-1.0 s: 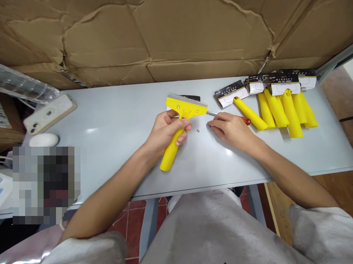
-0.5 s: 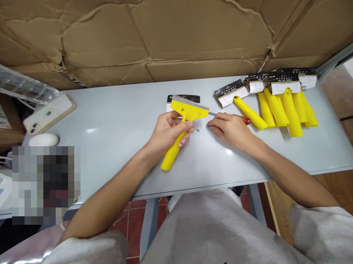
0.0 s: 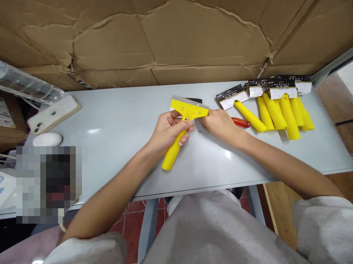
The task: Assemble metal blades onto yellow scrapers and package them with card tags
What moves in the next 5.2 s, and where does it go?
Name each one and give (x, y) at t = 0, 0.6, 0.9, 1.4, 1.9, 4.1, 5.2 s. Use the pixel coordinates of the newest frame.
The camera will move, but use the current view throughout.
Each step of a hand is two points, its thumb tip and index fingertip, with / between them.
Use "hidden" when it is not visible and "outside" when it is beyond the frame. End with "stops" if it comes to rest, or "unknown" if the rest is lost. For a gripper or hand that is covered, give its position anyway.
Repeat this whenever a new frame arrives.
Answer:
yellow scraper with metal blade: (183, 127) (189, 132) (191, 133) (195, 136) (196, 136) (183, 131) (191, 136)
left hand: (193, 123)/(189, 120) (190, 131)/(201, 129) (193, 132)/(203, 132) (195, 134)/(205, 136) (197, 136)/(205, 139) (195, 126)/(187, 129) (201, 132)/(195, 137)
right hand: (206, 120)/(202, 120) (210, 118)/(208, 120) (215, 119)/(215, 122) (207, 125)/(208, 125) (204, 124)/(209, 118) unknown

